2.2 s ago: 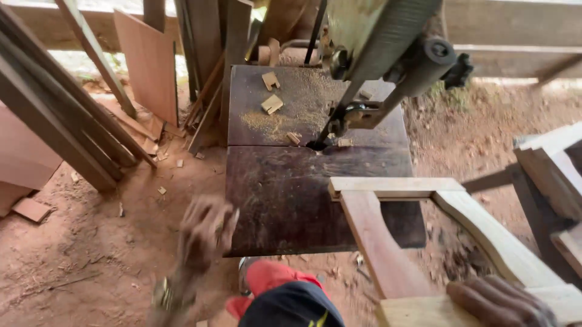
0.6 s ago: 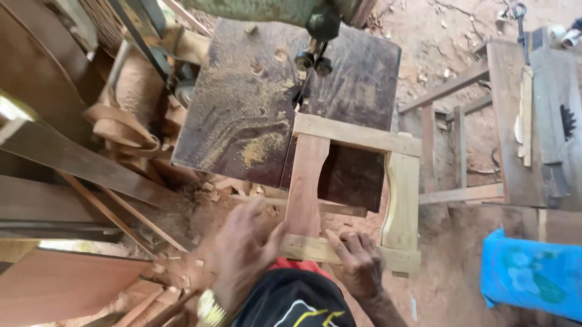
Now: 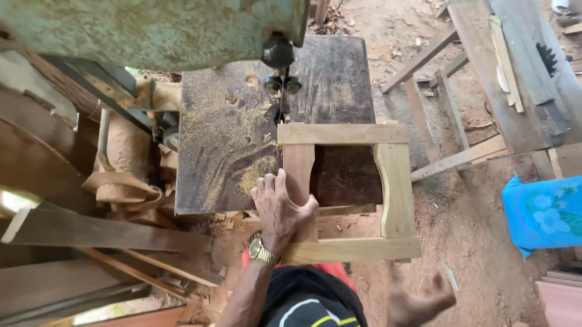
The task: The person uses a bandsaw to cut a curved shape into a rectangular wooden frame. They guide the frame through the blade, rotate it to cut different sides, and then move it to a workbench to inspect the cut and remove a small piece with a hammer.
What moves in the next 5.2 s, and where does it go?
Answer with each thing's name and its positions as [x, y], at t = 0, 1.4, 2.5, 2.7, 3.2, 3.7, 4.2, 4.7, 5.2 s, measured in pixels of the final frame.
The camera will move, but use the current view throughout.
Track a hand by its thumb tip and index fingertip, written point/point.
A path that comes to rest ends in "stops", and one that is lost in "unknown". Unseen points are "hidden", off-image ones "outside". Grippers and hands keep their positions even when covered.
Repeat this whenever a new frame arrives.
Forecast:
rectangular wooden frame: [347, 193] [342, 182] stops
left hand: [312, 199]/[282, 170] [308, 190]/[278, 156] [309, 188]/[278, 153] [309, 188]/[279, 153] [310, 191]/[280, 159] [310, 190]/[280, 157] stops
right hand: [404, 296]/[403, 276] [372, 244]/[370, 240] [372, 243]/[370, 238] [372, 241]/[370, 239] [380, 239]/[374, 235] stops

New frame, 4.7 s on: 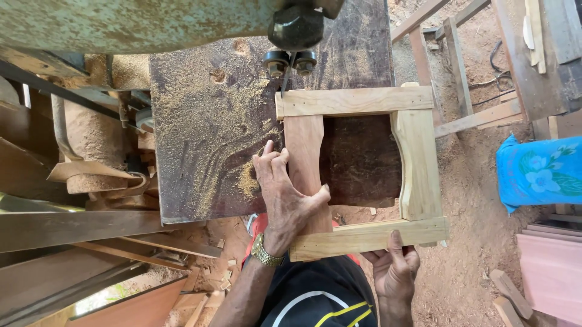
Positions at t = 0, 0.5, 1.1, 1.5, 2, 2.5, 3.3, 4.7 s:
rectangular wooden frame: [360, 172] [359, 170] [359, 168] [359, 166] [358, 165] [357, 162] [357, 158] [367, 109]
left hand: [323, 185]/[288, 150] [322, 185]/[287, 147] [322, 182]/[286, 146] [322, 180]/[286, 143] [321, 178]/[286, 141] [320, 175]/[286, 139] [320, 172]/[285, 135] [364, 179]/[372, 155]
right hand: [397, 234]/[390, 226] [395, 234]/[388, 228] [395, 233]/[389, 226] [395, 230]/[386, 225] [394, 229]/[388, 220] [393, 225]/[384, 220] [392, 221]/[382, 216] [404, 183]/[390, 198]

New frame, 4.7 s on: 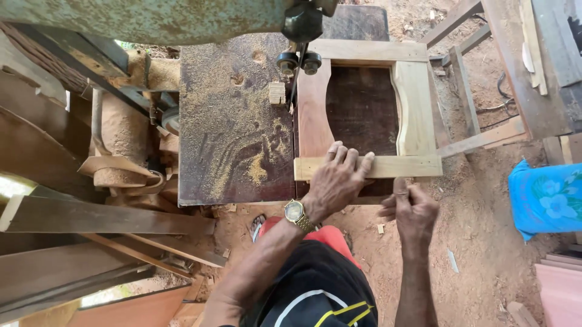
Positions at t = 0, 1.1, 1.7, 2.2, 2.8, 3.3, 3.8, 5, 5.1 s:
rectangular wooden frame: [366, 110] [361, 70] [359, 64] [359, 63] [359, 62] [360, 62] [359, 62] stops
left hand: [362, 172]/[369, 150] [371, 134]/[364, 103] [372, 127]/[364, 99] [371, 126]/[363, 96] [371, 125]/[363, 95] [371, 125]/[364, 95] stops
right hand: [400, 179]/[388, 195] [412, 125]/[430, 123] [412, 119]/[434, 118] [409, 118]/[430, 116] [409, 116]/[429, 116] [409, 118]/[430, 114] [407, 117]/[426, 115] [407, 113]/[423, 114] [407, 112]/[424, 113]

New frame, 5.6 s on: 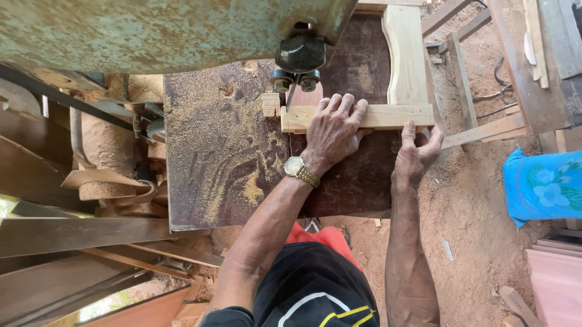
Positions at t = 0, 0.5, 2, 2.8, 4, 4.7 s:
rectangular wooden frame: [356, 63] [357, 62] [357, 55] [357, 52] [357, 48] [362, 46]
left hand: [370, 132]/[363, 102] [369, 131]/[363, 101] [371, 124]/[362, 95] [370, 122]/[362, 93] [370, 117]/[362, 87] [374, 111]/[364, 85]
right hand: [410, 121]/[427, 120] [408, 122]/[428, 121] [409, 112]/[427, 111] [409, 111]/[427, 110] [409, 105]/[428, 105] [412, 105]/[426, 105]

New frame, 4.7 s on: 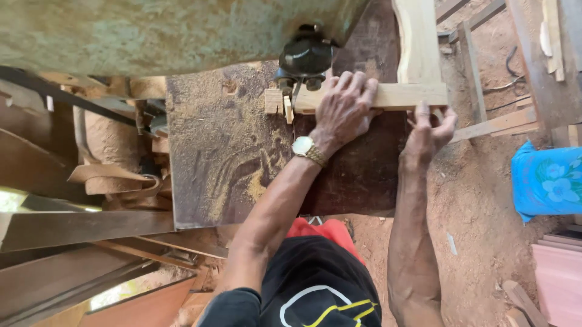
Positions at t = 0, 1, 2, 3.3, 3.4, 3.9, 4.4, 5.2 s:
rectangular wooden frame: [368, 41] [411, 147] [414, 150] [392, 193] [388, 215] [392, 215] [397, 181] [383, 201]
left hand: [379, 109]/[369, 81] [266, 101]/[256, 71] [237, 131]/[239, 119] [326, 259]/[308, 235] [335, 268]/[329, 246] [346, 292]/[317, 269] [349, 235]/[376, 206] [329, 220]/[313, 176]
right hand: [419, 102]/[433, 102] [467, 202]/[488, 204] [460, 209]/[476, 212] [441, 263]/[449, 240] [441, 276]/[448, 254] [465, 269]/[473, 242] [454, 234]/[443, 219] [441, 252]/[453, 233]

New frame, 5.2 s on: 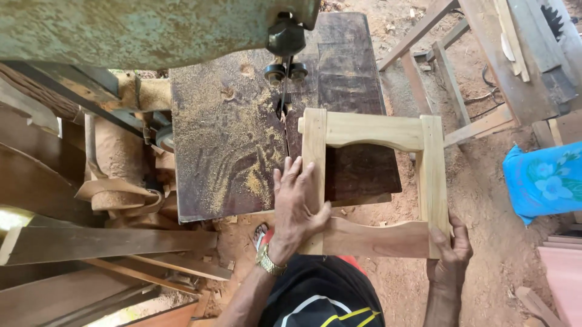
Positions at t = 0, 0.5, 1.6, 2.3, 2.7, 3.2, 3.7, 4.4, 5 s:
rectangular wooden frame: [374, 183] [360, 181] [357, 168] [356, 165] [357, 164] [356, 162] [356, 158] [354, 154] [353, 147]
small pale tenon offcut: hidden hidden hidden hidden hidden hidden [277, 112] [275, 106] [266, 117]
left hand: [325, 204]/[307, 161] [313, 204]/[304, 169] [314, 195]/[307, 171] [314, 192]/[306, 168] [314, 191]/[306, 167] [313, 188]/[305, 164] [313, 184]/[304, 159] [311, 181]/[302, 157] [312, 170]/[293, 152]
right hand: [433, 229]/[443, 212] [424, 222]/[433, 212] [425, 205]/[435, 190] [424, 201]/[435, 187] [424, 199]/[435, 185] [424, 197]/[431, 185] [423, 192]/[433, 179] [421, 190]/[431, 176] [417, 182]/[428, 169]

